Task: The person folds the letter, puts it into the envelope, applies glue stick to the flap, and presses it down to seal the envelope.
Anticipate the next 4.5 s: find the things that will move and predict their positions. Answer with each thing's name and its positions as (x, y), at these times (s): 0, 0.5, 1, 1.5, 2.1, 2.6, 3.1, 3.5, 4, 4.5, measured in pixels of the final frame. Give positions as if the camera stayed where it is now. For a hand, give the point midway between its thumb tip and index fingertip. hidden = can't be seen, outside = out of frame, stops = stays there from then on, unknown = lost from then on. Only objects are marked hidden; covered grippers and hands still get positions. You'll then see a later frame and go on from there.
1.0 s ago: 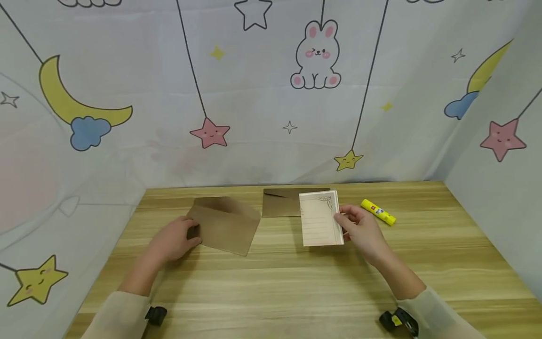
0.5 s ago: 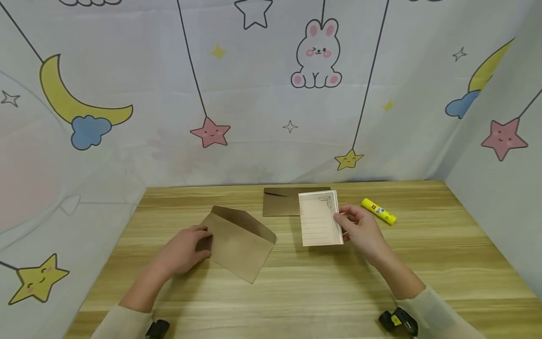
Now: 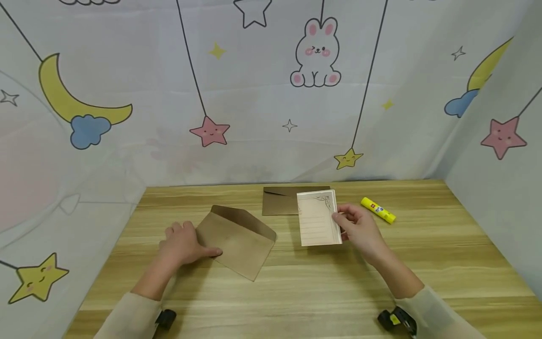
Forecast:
brown paper envelope: (235, 243) (233, 238) (233, 225) (252, 223) (274, 221) (282, 219) (283, 220) (287, 220) (291, 216) (293, 216)
folded cream letter: (319, 218) (318, 219) (315, 217) (304, 214) (307, 210) (309, 212) (306, 216) (305, 216) (309, 212) hidden
left hand: (203, 243) (202, 235) (204, 209) (222, 203) (250, 198) (256, 199) (258, 199) (262, 198) (265, 204) (268, 206)
right hand: (327, 212) (326, 212) (323, 212) (314, 210) (315, 207) (312, 208) (306, 213) (300, 216) (302, 211) (303, 211)

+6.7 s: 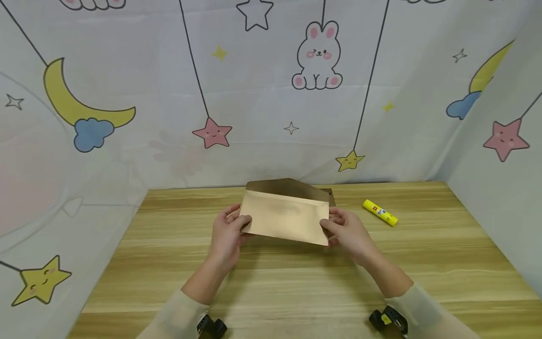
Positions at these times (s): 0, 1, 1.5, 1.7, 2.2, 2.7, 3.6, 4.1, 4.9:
brown paper envelope: (285, 215) (294, 241) (296, 244) stops
yellow glue stick: (380, 213) (380, 213) (380, 213) (380, 213) (380, 213) (379, 212) (378, 211) (377, 210) (332, 206)
yellow glue stick cap: (368, 204) (368, 204) (368, 204) (368, 204) (368, 204) (367, 204) (367, 204) (366, 203) (328, 190)
left hand: (242, 210) (251, 240) (252, 245) (252, 245) (250, 231) (255, 214) (262, 208) (262, 209) (269, 213)
right hand: (315, 216) (326, 234) (326, 239) (326, 239) (330, 234) (348, 210) (370, 208) (367, 210) (325, 203)

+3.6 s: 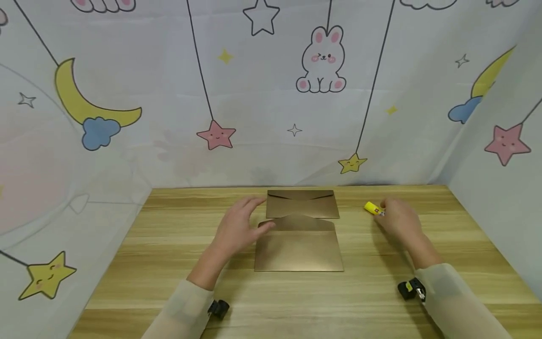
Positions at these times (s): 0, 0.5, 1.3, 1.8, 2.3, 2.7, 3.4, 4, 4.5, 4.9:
yellow glue stick: (380, 213) (379, 212) (335, 208) (306, 218) (293, 224) (291, 224) (288, 223) stops
yellow glue stick cap: (369, 206) (368, 205) (331, 192) (313, 203) (307, 215) (306, 217) (302, 220) stops
left hand: (266, 210) (266, 211) (273, 214) (283, 221) (289, 227) (286, 225) (283, 224) stops
right hand: (371, 210) (369, 212) (328, 205) (301, 216) (289, 224) (289, 223) (296, 217) stops

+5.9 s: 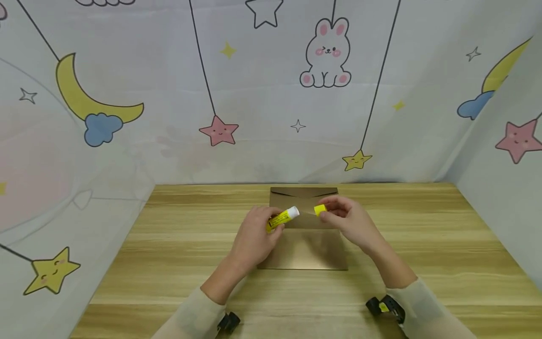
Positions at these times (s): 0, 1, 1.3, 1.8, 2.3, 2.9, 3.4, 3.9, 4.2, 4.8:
yellow glue stick cap: (320, 210) (374, 211) (381, 214) stops
right hand: (314, 209) (366, 208) (372, 212) (367, 204) (322, 205) (286, 225) stops

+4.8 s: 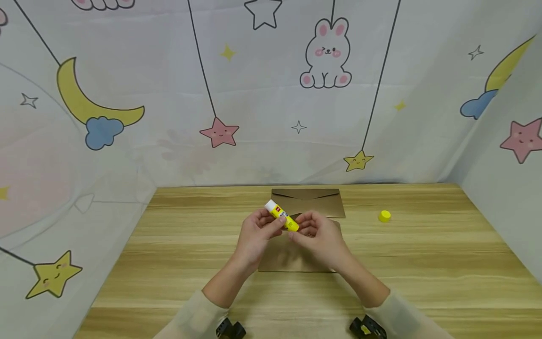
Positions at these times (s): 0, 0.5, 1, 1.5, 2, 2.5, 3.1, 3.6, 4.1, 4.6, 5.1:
yellow glue stick: (282, 216) (283, 217) (283, 216) (282, 216) (282, 217) (282, 216) (283, 215) (289, 214) (302, 210) (319, 214) (319, 224)
left hand: (278, 214) (279, 214) (279, 214) (277, 214) (279, 215) (278, 215) (279, 215) (280, 215) (273, 211) (272, 222) (276, 240)
right hand: (287, 228) (288, 226) (289, 229) (286, 227) (287, 227) (287, 228) (287, 224) (291, 219) (302, 213) (319, 216) (321, 223)

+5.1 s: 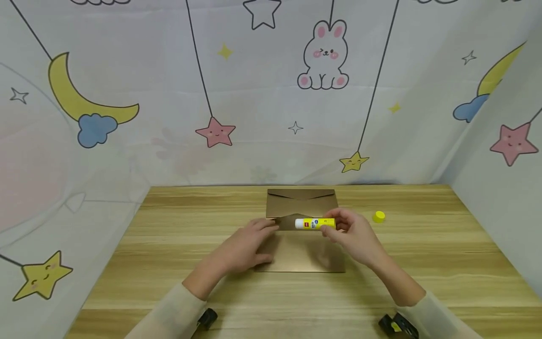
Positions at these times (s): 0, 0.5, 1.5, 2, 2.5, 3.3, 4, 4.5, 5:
yellow glue stick: (315, 224) (317, 227) (303, 234) (285, 235) (302, 235) (291, 234) (299, 233) (311, 232) (314, 220)
right hand: (317, 224) (313, 225) (294, 230) (276, 231) (293, 232) (282, 231) (288, 230) (301, 227) (309, 214)

